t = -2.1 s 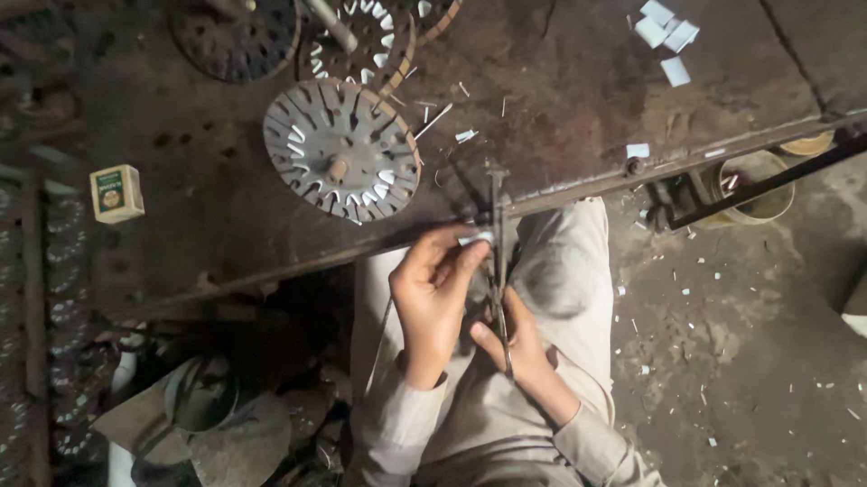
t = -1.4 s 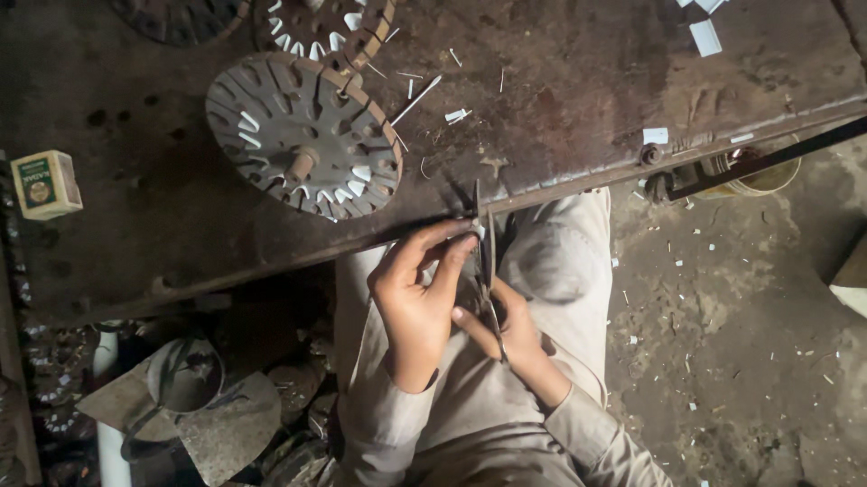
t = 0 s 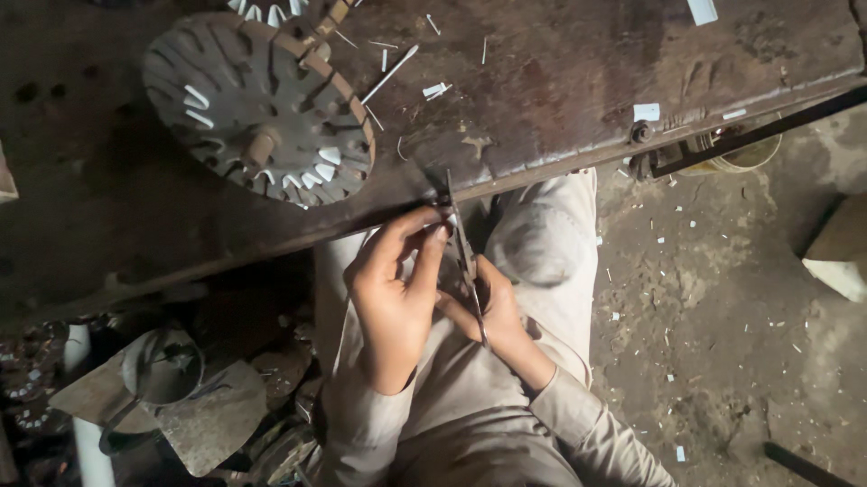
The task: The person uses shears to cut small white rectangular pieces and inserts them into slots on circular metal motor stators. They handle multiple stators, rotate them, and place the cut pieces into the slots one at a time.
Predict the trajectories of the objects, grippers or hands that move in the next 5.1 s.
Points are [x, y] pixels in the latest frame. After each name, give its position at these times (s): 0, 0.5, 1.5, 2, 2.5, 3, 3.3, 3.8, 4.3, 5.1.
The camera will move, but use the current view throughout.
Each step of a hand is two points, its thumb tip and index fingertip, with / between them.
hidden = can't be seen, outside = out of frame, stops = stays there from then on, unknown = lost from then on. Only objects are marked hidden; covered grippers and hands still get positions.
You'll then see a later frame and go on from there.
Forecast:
large metal shears: [466, 264] [465, 269] [416, 234] [433, 269] [453, 307] [472, 341] stops
silver slotted motor stator: [260, 115] [260, 115] [260, 115] [260, 115] [260, 115] [260, 115] [260, 115] [260, 115] [263, 102] [284, 125]
small white insulation piece: [447, 221] [452, 220] [406, 202] [429, 220] [453, 239] [478, 258] [485, 269] [320, 349] hidden hidden
left hand: [439, 233]/[435, 212] [440, 233]/[434, 212] [397, 220]/[406, 209] unknown
right hand: [437, 298]/[458, 286] [457, 302]/[466, 294] [471, 307]/[482, 290] [485, 328]/[491, 314] [530, 330]/[525, 311] [523, 293]/[523, 280] [510, 290]/[506, 274] [334, 374]/[318, 359] [128, 155]/[107, 128] [188, 134]/[116, 34]

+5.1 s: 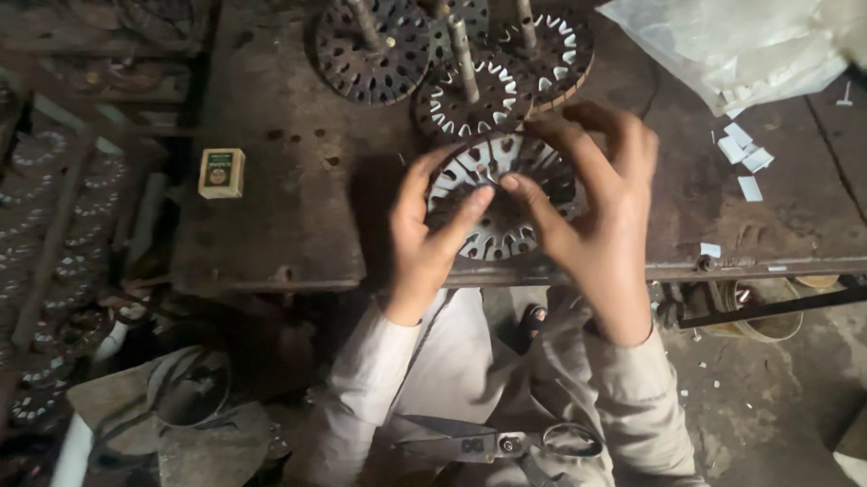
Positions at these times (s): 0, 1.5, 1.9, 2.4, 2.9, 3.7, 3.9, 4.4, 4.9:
large metal shears: [501, 444] [501, 430] [535, 421] [554, 383] [514, 348] [518, 362] [515, 362] [516, 361] [521, 356]
small white insulation piece: [749, 188] hidden [709, 234] [607, 262] [515, 287] [515, 294] [514, 298] [524, 304] [503, 301]
left hand: [482, 193]/[459, 152] [822, 255]/[827, 174] [724, 278]/[763, 208] [604, 294]/[607, 276] [521, 300]/[517, 281] [523, 296]/[519, 280] [520, 299]/[516, 282] [529, 298]/[524, 283] [521, 319]/[520, 303]
right hand: [512, 183]/[540, 134] [575, 474]/[565, 436] [586, 472]/[585, 447] [536, 427]/[553, 427] [492, 381]/[511, 368] [499, 369]/[512, 372] [494, 373]/[512, 375] [501, 373]/[505, 374] [501, 374]/[507, 357]

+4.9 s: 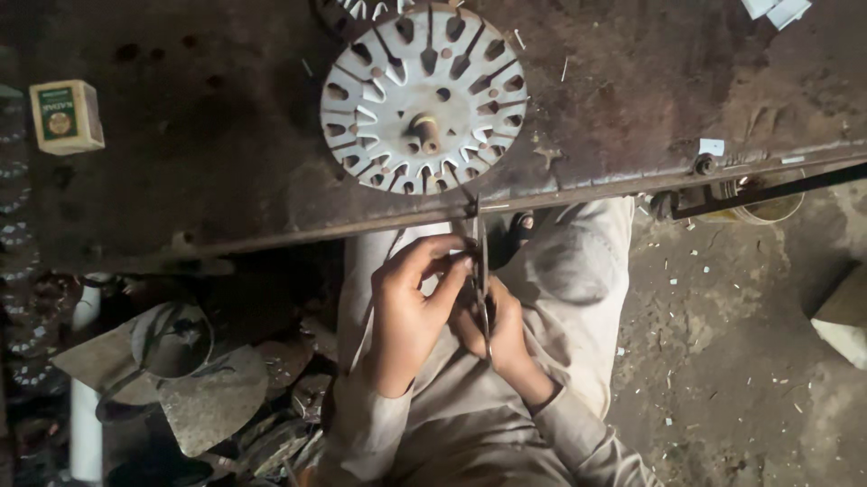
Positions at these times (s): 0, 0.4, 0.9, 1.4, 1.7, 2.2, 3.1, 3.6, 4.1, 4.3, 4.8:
large metal shears: [484, 284] [488, 279] [480, 380] stops
silver slotted motor stator: [424, 103] [424, 103] [424, 103] [424, 103] [424, 103] [424, 103] [392, 97] [392, 100] [390, 98] [392, 103] [410, 122]
small white insulation piece: [448, 235] [422, 241] [378, 261] [525, 345] [512, 330] [469, 323] hidden hidden hidden hidden hidden
left hand: [463, 259]/[461, 240] [426, 259]/[413, 244] [381, 283]/[370, 261] [518, 352]/[516, 333] [501, 349]/[501, 332] [467, 349]/[460, 349] [279, 79]/outside [349, 106]/[300, 17] [348, 85]/[297, 7] [343, 85]/outside [622, 279]/[627, 245]
right hand: [458, 309]/[464, 290] [462, 309]/[474, 304] [537, 416]/[506, 366] [529, 409]/[507, 352] [528, 350]/[523, 333] [494, 344]/[493, 331] [366, 77]/[407, 84] [336, 53]/[402, 26] [365, 40]/outside [410, 128]/[475, 24] [534, 406]/[527, 378]

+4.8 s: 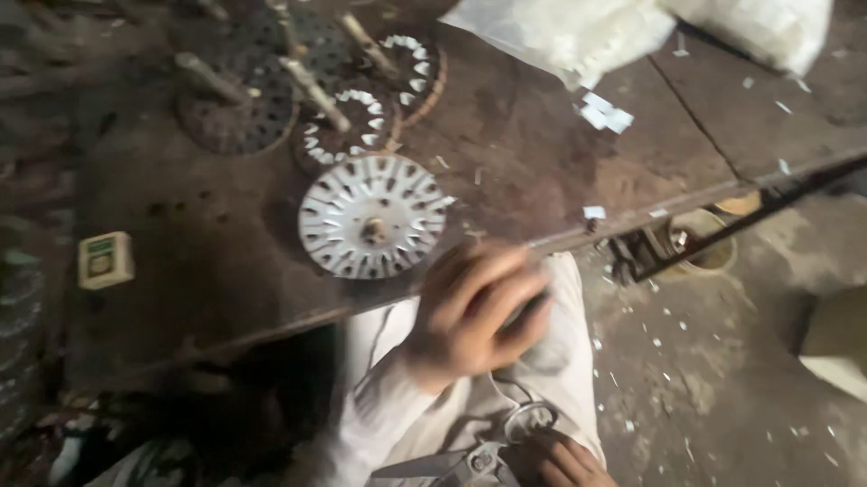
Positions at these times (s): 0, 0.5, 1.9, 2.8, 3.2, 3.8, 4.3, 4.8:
large metal shears: [477, 461] [477, 461] [443, 387] [441, 384] [443, 383] [466, 454] stops
small white insulation piece: hidden hidden [385, 341] [395, 352] [365, 347] [471, 385] [470, 375] [416, 385]
left hand: [537, 294]/[528, 268] [622, 111]/[621, 93] [386, 354]/[379, 342] [395, 362]/[390, 348] [359, 360]/[350, 350] [456, 393]/[455, 376] [468, 391]/[460, 394] [414, 375]/[393, 377]
right hand: [543, 473]/[528, 443] [557, 458]/[546, 418] [426, 426]/[448, 403] [428, 410]/[441, 402] [437, 414]/[458, 399] [491, 419]/[488, 390] [488, 390]/[482, 375] [428, 415]/[428, 382]

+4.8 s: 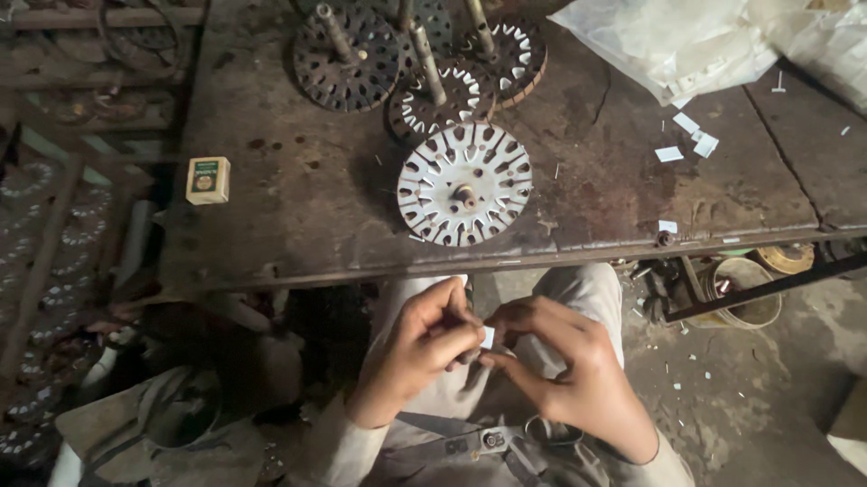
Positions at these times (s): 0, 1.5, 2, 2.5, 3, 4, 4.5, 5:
large metal shears: [490, 440] [490, 440] [490, 440] [494, 414] [504, 416] [425, 335] [434, 337] [433, 338]
silver slotted motor stator: [465, 184] [461, 183] [457, 181] [445, 183] stops
small white insulation piece: [669, 154] [669, 154] [669, 154] [669, 154] [627, 187] [379, 303] [392, 306] [384, 298]
left hand: [481, 331]/[462, 329] [473, 152]/[467, 112] [456, 147]/[445, 109] [679, 182]/[693, 152] [638, 246]/[651, 201] [386, 311]/[379, 298] [396, 310]/[388, 298] [378, 308]/[368, 299]
right hand: [496, 363]/[504, 331] [483, 159]/[511, 140] [521, 254]/[549, 220] [563, 458]/[543, 414] [554, 453]/[553, 402] [420, 398]/[434, 356] [429, 373]/[442, 361] [431, 375]/[457, 374]

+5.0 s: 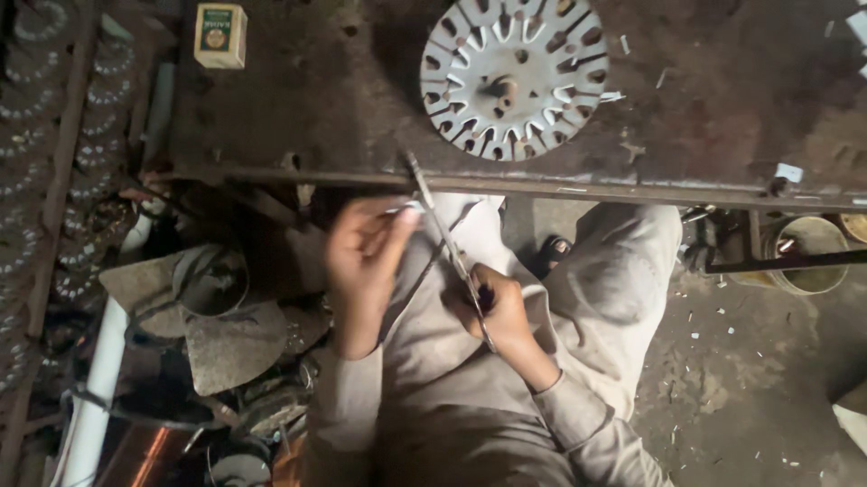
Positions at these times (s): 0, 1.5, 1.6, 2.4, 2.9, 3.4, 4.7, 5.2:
large metal shears: [457, 260] [487, 365] [487, 365] [487, 365] [487, 365] [487, 365] [524, 307] [463, 262]
silver slotted motor stator: [513, 74] [513, 74] [513, 74] [528, 77] [542, 92] [548, 81] stops
small white insulation piece: [410, 207] [527, 299] [517, 287] hidden hidden hidden hidden hidden
small white insulation piece: [859, 27] [859, 27] [859, 27] [859, 27] [859, 27] [859, 27] [385, 99] [423, 215]
left hand: [403, 218]/[393, 206] [526, 291]/[503, 288] [511, 273]/[497, 267] [501, 59]/[478, 30] [565, 25]/outside [643, 128]/[671, 103] [429, 167]/[407, 95] [424, 228]/[418, 207]
right hand: [449, 299]/[478, 304] [534, 322]/[547, 304] [526, 304]/[542, 294] [559, 15]/[610, 3] [579, 26]/outside [571, 361]/[576, 346] [512, 373]/[529, 350] [436, 319]/[458, 288]

